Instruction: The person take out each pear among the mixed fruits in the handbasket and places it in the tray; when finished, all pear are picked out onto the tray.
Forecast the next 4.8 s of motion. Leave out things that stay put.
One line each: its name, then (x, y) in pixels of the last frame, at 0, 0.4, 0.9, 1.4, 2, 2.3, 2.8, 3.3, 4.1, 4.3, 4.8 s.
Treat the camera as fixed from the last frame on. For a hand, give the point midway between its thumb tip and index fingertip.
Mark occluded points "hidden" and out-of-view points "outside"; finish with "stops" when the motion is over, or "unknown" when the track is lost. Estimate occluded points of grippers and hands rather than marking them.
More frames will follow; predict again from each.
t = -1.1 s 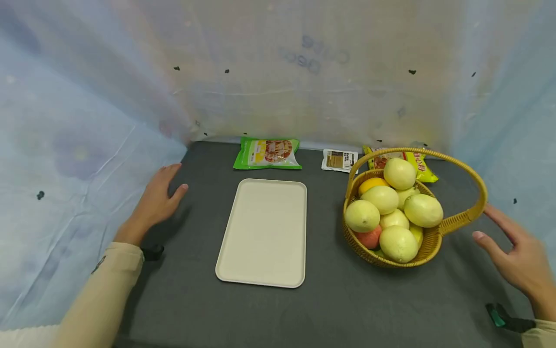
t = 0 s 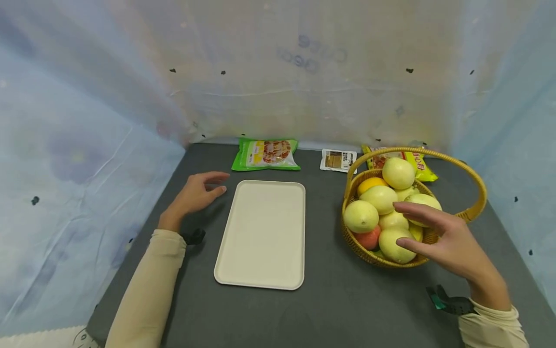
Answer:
pale green pear: (361, 217) (361, 217) (359, 215) (348, 197) (302, 175) (279, 179) (258, 181) (254, 187) stops
left hand: (223, 182) (231, 182) (236, 188) stops
right hand: (397, 227) (365, 222) (357, 217) (347, 198) (300, 175) (276, 177) (253, 178) (249, 185) (259, 187) (267, 198) (344, 231)

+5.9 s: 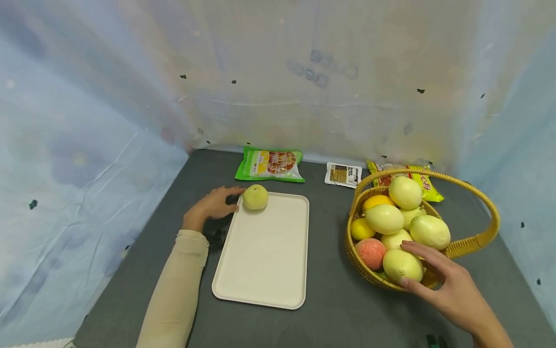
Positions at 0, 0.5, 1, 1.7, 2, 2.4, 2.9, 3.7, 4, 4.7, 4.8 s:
pale green pear: (402, 267) (401, 268) (408, 257) (365, 222) (334, 209) (304, 200) (286, 196) (283, 199) stops
right hand: (398, 263) (397, 267) (407, 256) (367, 224) (335, 209) (303, 199) (284, 196) (280, 196) (279, 197) (293, 214) (303, 220)

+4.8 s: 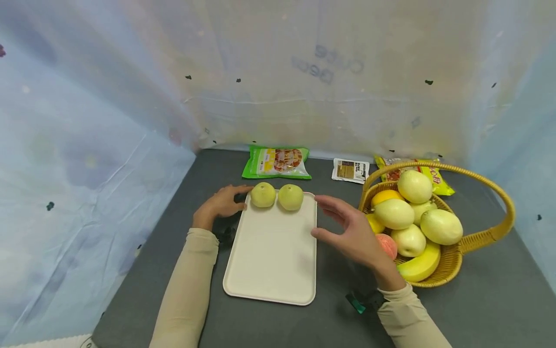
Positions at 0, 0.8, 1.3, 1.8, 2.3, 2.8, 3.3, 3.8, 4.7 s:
pale green pear: (394, 214) (394, 214) (394, 214) (392, 213) (395, 214) (374, 218) (336, 215) (302, 211) (263, 212)
right hand: (311, 216) (403, 219) (384, 211) (386, 214) (392, 214) (375, 219) (336, 215) (299, 211) (261, 214)

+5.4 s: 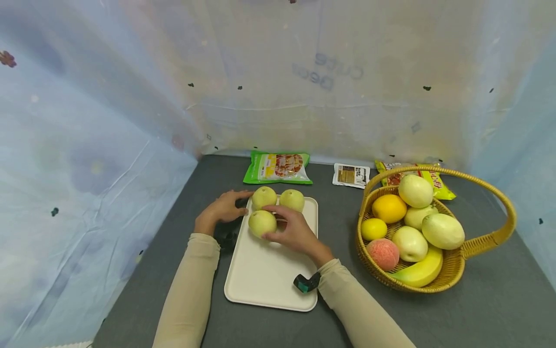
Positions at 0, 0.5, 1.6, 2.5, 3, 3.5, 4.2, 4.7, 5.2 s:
pale green pear: (443, 231) (443, 231) (443, 231) (443, 231) (438, 228) (435, 226) (424, 227) (374, 229) (330, 226)
right hand: (258, 224) (260, 226) (292, 230) (423, 222) (427, 217) (430, 223) (416, 224) (369, 228) (324, 226)

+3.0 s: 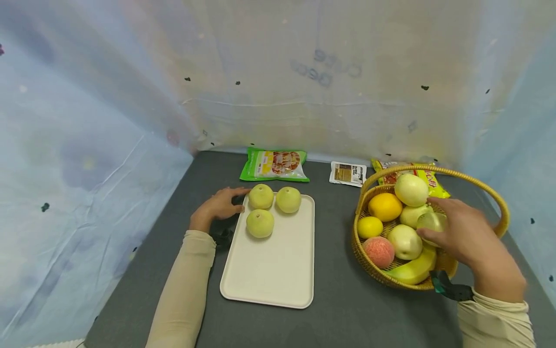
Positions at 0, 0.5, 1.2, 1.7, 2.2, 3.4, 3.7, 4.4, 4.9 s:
pale green pear: (434, 227) (431, 225) (420, 225) (371, 227) (328, 224) (284, 226) stops
right hand: (423, 216) (426, 222) (412, 222) (366, 226) (321, 223) (280, 225) (285, 224) (371, 207) (409, 187)

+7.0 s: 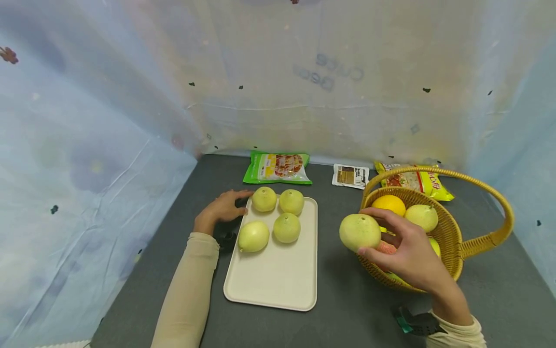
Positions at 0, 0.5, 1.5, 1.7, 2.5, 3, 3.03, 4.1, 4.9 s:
pale green pear: (360, 233) (290, 257) (249, 255) (250, 251) stops
right hand: (356, 233) (286, 258) (243, 257) (244, 252) (267, 251) (369, 225) (373, 224) (405, 237) (406, 229)

